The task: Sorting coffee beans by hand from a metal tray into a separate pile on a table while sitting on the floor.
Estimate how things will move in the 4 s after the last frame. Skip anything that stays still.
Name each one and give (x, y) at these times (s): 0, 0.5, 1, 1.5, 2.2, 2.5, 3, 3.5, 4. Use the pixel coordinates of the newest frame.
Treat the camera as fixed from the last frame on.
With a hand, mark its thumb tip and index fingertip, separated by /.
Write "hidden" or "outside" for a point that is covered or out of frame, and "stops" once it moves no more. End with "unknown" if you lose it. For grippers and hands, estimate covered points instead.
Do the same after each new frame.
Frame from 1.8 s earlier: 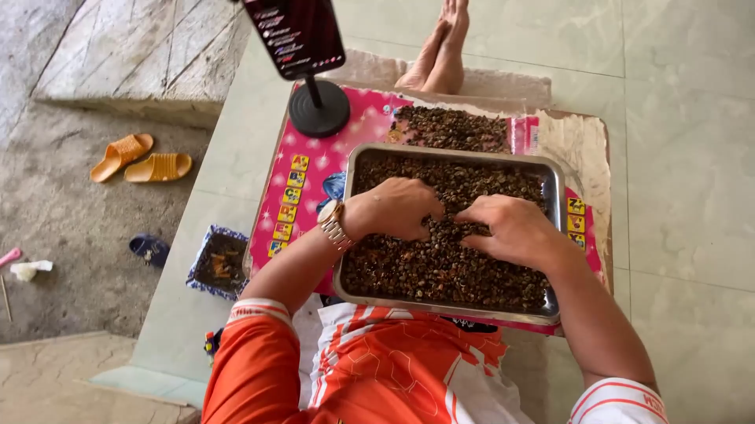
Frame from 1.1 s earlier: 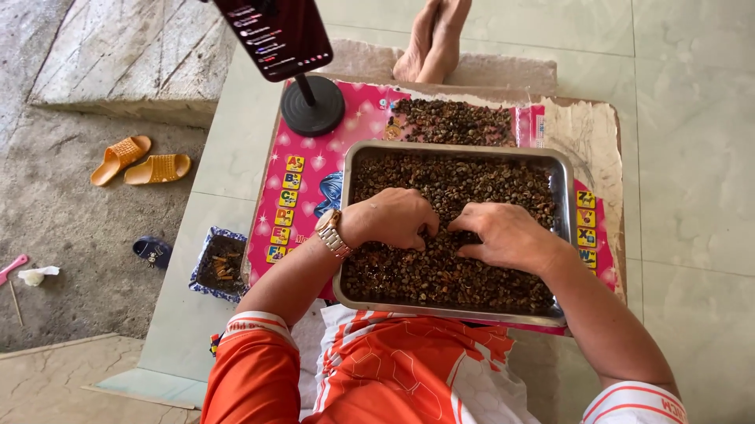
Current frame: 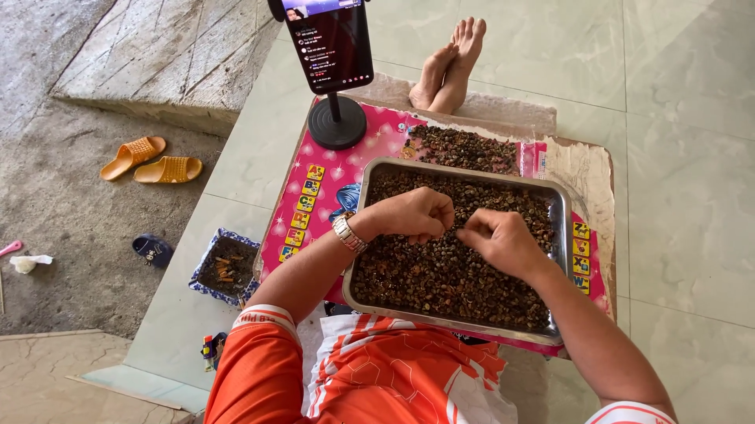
pinch of coffee beans: (448, 226) (438, 243) (443, 244) (447, 245) (480, 139) hidden hidden hidden hidden
pinch of coffee beans: (460, 233) (457, 246) (474, 225) (457, 248) (488, 142) hidden hidden hidden hidden
left hand: (439, 232)/(446, 230) (437, 246)/(427, 247) (437, 253)/(441, 236) (451, 243)/(437, 246) (481, 138)/(477, 150) (439, 208)/(439, 197) (423, 248)/(427, 243) (429, 253)/(419, 250) (443, 224)/(432, 227)
right hand: (461, 235)/(466, 241) (459, 248)/(463, 248) (475, 227)/(481, 240) (460, 252)/(466, 248) (479, 144)/(480, 155) (484, 211)/(484, 197) (467, 266)/(463, 249) (464, 249)/(464, 250) (473, 149)/(477, 136)

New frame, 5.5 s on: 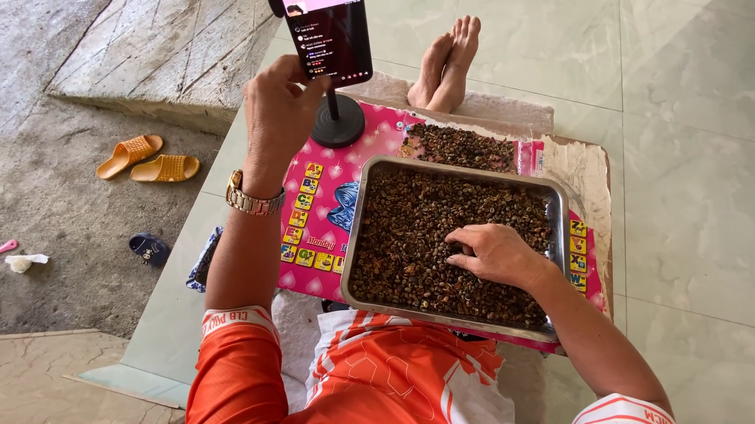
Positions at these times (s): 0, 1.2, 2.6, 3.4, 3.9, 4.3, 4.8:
left hand: (322, 84)/(315, 69) (329, 56)/(312, 46) (326, 83)/(320, 63) (329, 93)/(320, 66) (309, 53)/(293, 55) (310, 58)/(242, 5) (329, 38)/outside

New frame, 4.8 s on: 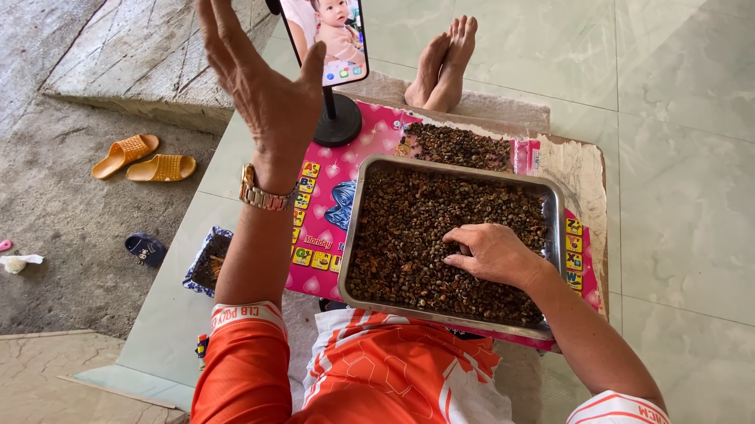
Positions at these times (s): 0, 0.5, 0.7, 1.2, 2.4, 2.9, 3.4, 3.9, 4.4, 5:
pinch of coffee beans: hidden hidden hidden hidden (458, 235) (498, 215) (460, 241) (477, 220) (492, 125) hidden
left hand: (323, 40)/outside (392, 55)/(362, 67) (394, 48)/(363, 52) (433, 199)/(426, 198) (440, 218)/(435, 224) (427, 239)/(422, 232) (442, 227)/(424, 232) (427, 247)/(420, 245) (442, 116)/(450, 108) (425, 233)/(428, 228)
right hand: (450, 261)/(448, 241) (450, 260)/(449, 240) (450, 260)/(448, 241) (452, 245)/(453, 225) (461, 237)/(458, 233) (499, 206)/(489, 214) (464, 247)/(470, 238) (475, 223)/(479, 232) (492, 125)/(498, 135) (452, 246)/(454, 221)

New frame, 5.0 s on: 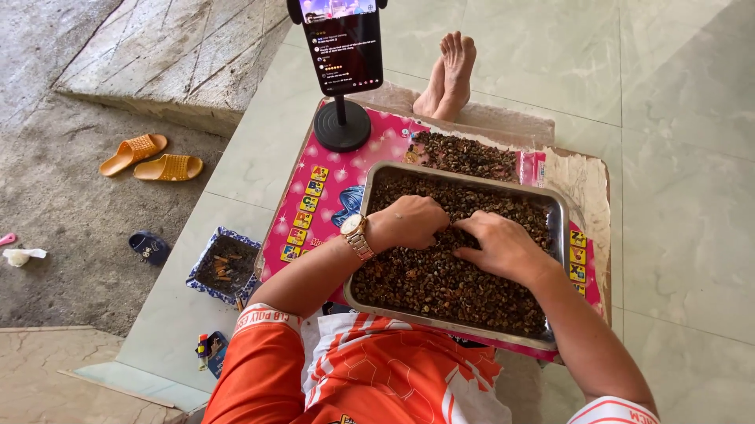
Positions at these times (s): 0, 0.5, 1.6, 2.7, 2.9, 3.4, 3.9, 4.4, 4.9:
pinch of coffee beans: hidden hidden hidden hidden hidden hidden hidden (464, 238) (500, 222)
left hand: (430, 237)/(432, 232) (434, 245)/(436, 245) (429, 217)/(437, 219) (442, 236)/(430, 236) (441, 230)/(429, 233) (441, 231)/(429, 233) (453, 197)/(437, 192) (444, 236)/(440, 221) (449, 230)/(448, 217)
right hand: (456, 251)/(458, 226) (464, 243)/(462, 242) (470, 173)/(475, 150) (456, 241)/(458, 239) (461, 235)/(462, 235) (479, 141)/(492, 128) (471, 222)/(477, 203) (466, 241)/(466, 237) (502, 215)/(491, 214)

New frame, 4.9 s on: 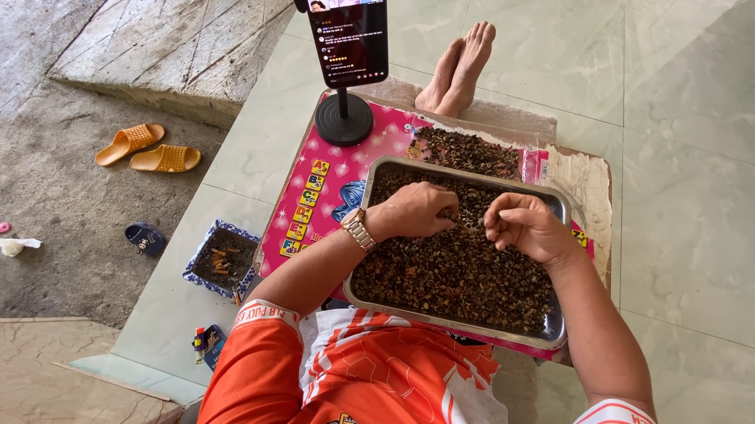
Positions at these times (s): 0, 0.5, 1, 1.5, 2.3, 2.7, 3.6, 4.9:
pinch of coffee beans: (501, 219) (457, 236) (496, 223) (458, 239) (490, 221) (461, 245) (482, 225) (481, 222)
left hand: (450, 226)/(449, 213) (451, 225)/(452, 223) (444, 245)/(448, 228) (461, 214)/(451, 220) (451, 236)/(448, 212) (452, 235)/(436, 233) (453, 232)/(436, 234) (456, 241)/(436, 238)
right hand: (503, 212)/(493, 211) (459, 242)/(461, 228) (495, 219)/(493, 224) (455, 248)/(459, 230) (494, 221)/(489, 220) (460, 261)/(462, 246) (486, 226)/(483, 229) (481, 222)/(485, 236)

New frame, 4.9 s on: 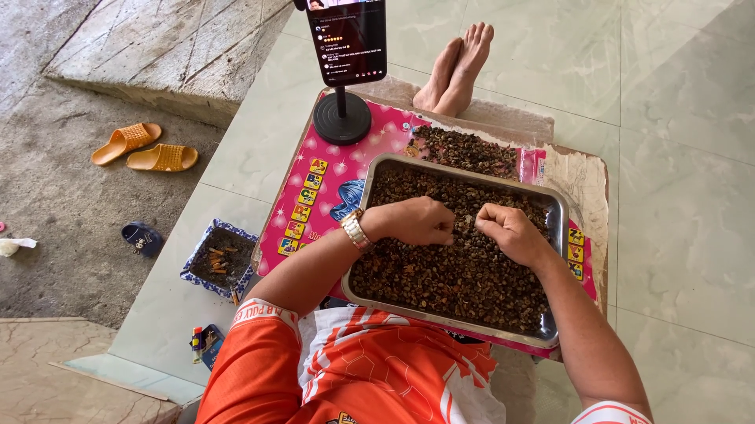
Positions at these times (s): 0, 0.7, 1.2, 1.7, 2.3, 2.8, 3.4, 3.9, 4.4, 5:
pinch of coffee beans: (478, 221) (465, 232) (478, 215) (459, 238) (460, 229) (460, 225) (490, 137) hidden hidden hidden
left hand: (453, 240)/(434, 238) (438, 233)/(424, 229) (454, 202)/(434, 218) (436, 241)/(423, 240) (460, 203)/(432, 213) (492, 146)/(473, 155) (428, 247)/(433, 229) (428, 238)/(432, 237) (427, 234)/(429, 231) (434, 224)/(430, 222)
right hand: (478, 222)/(482, 235) (466, 235)/(469, 231) (478, 214)/(481, 227) (454, 247)/(463, 224) (462, 231)/(470, 230) (464, 225)/(469, 224) (488, 138)/(493, 140) (453, 220)/(454, 207) (459, 239)/(461, 229) (666, 223)/(690, 211)

